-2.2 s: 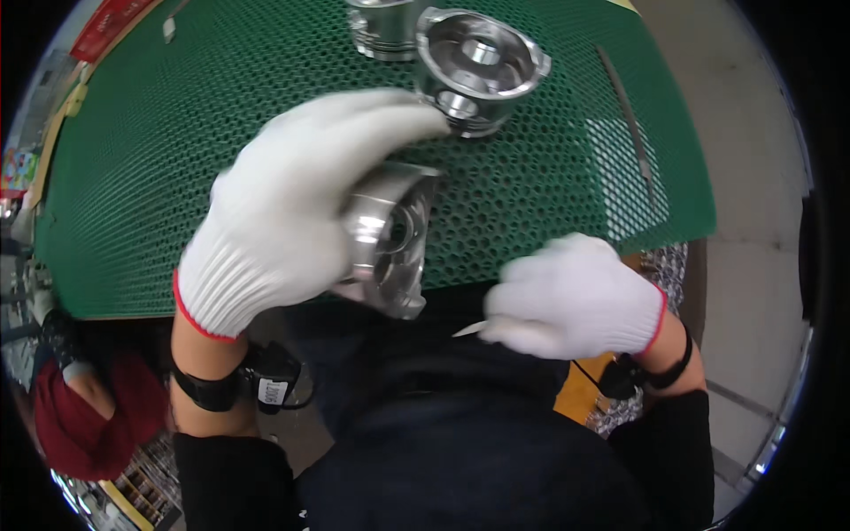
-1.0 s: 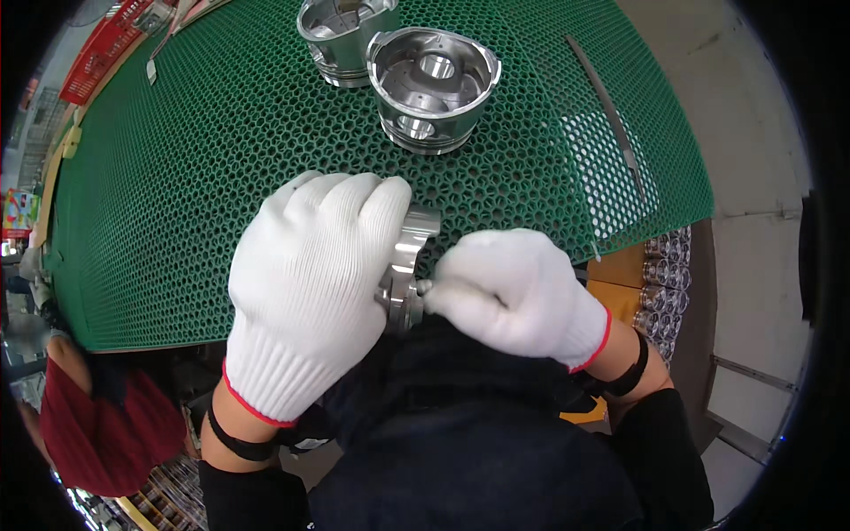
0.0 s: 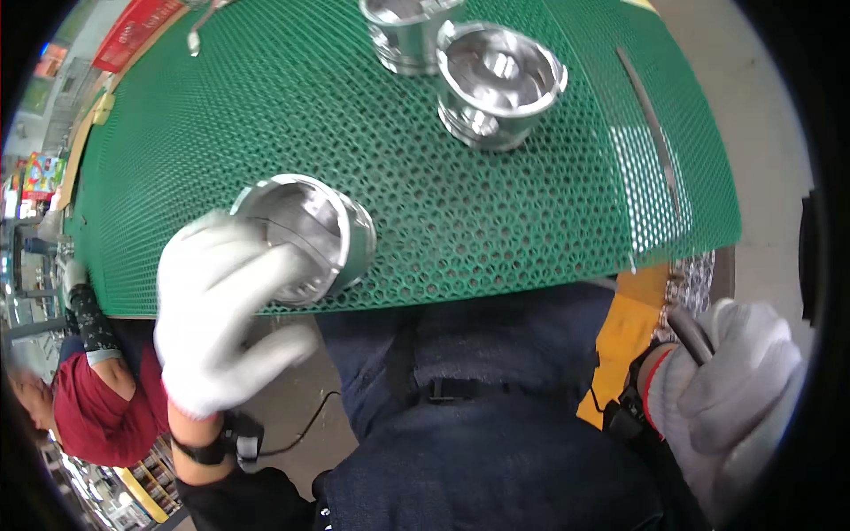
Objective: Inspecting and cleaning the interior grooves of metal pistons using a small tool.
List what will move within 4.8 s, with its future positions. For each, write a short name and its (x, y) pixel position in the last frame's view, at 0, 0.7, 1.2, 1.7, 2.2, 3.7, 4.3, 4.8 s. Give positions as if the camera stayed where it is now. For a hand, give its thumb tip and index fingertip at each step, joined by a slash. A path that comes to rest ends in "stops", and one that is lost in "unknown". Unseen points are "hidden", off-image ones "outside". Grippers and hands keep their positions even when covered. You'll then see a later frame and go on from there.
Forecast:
shiny metal piston: (305, 239) (136, 185) (136, 185) hidden hidden hidden hidden hidden
shiny metal piston: (497, 85) (497, 85) (497, 85) (512, 100) (363, 194) (379, 229) (450, 255) (449, 210)
small metal scraper tool: (691, 336) hidden hidden hidden (424, 176) (474, 274) (530, 282) hidden
left hand: (307, 322)/(301, 257) (412, 339)/(440, 263) (500, 450)/(540, 412) (485, 139)/(481, 126) (341, 162)/(338, 156) (425, 314)/(417, 278) (435, 245)/(466, 186) (432, 180)/(442, 146)

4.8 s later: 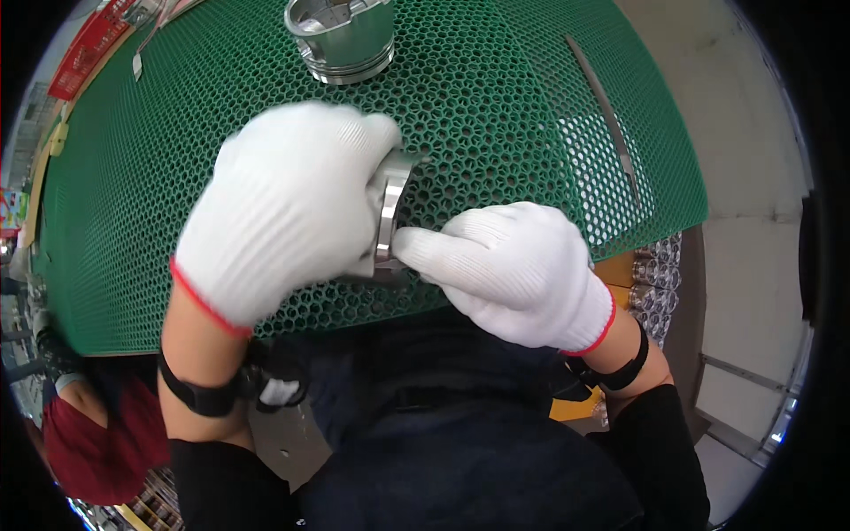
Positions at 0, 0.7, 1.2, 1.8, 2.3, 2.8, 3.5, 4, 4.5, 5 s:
shiny metal piston: (382, 219) (321, 227) (421, 270) (412, 224) (266, 246) (102, 183) (94, 157) (94, 157) hidden hidden
shiny metal piston: (341, 37) (341, 37) (341, 37) (341, 37) (341, 37) (341, 37) (269, 184) (271, 222) (254, 252) (283, 196)
small metal scraper tool: hidden hidden (454, 264) (481, 218) (496, 190) hidden hidden hidden (393, 246) (427, 233)
left hand: (361, 190)/(371, 152) (317, 305)/(225, 206) (403, 256)/(428, 207) (380, 185)/(407, 155) (284, 405)/(277, 323) (120, 186)/(100, 144) (250, 223)/(236, 204) (252, 202)/(242, 208) (305, 330)/(239, 307) (289, 242)/(271, 204)
right hand: (447, 270)/(413, 247) (479, 327)/(436, 310) (470, 283)/(443, 257) (489, 293)/(460, 273) (508, 205)/(490, 180) (507, 221)/(488, 194) (517, 209)/(496, 175) (376, 207)/(337, 177) (416, 264)/(388, 243) (411, 198)/(374, 174)

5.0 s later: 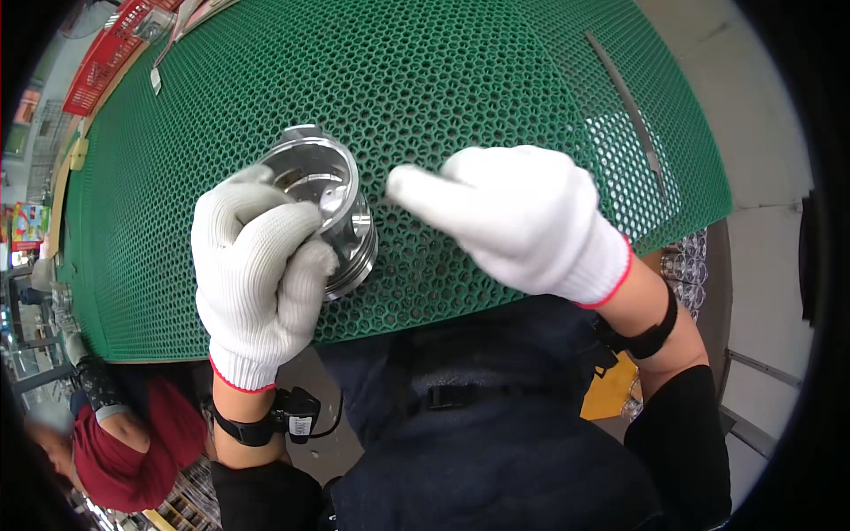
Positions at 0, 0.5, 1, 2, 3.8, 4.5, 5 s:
shiny metal piston: (323, 210) (318, 245) (309, 251) (425, 235) (443, 213) (270, 259) (316, 257)
small metal scraper tool: (471, 239) (506, 227) (540, 216) (449, 200) (448, 250) (546, 133) (591, 75)
left hand: (332, 255)/(312, 219) (369, 318)/(356, 286) (225, 266)/(215, 209) (405, 203)/(407, 169) (415, 162)/(419, 143) (278, 287)/(233, 215) (282, 254)/(274, 205)
right hand: (451, 208)/(414, 185) (435, 232)/(417, 217) (533, 228)/(492, 216) (474, 227)/(450, 203) (475, 259)/(502, 253) (592, 113)/(566, 61) unknown

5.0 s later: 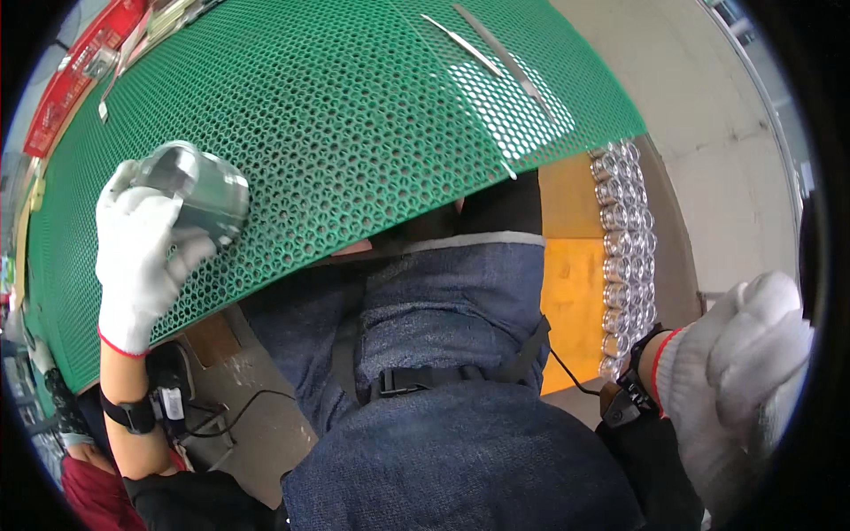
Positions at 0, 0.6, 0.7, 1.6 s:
shiny metal piston: (193, 196) (77, 270) (77, 270) hidden
left hand: (197, 241)/(184, 192) (135, 307)/(122, 266) (187, 322)/(179, 277) (171, 286)/(268, 304)

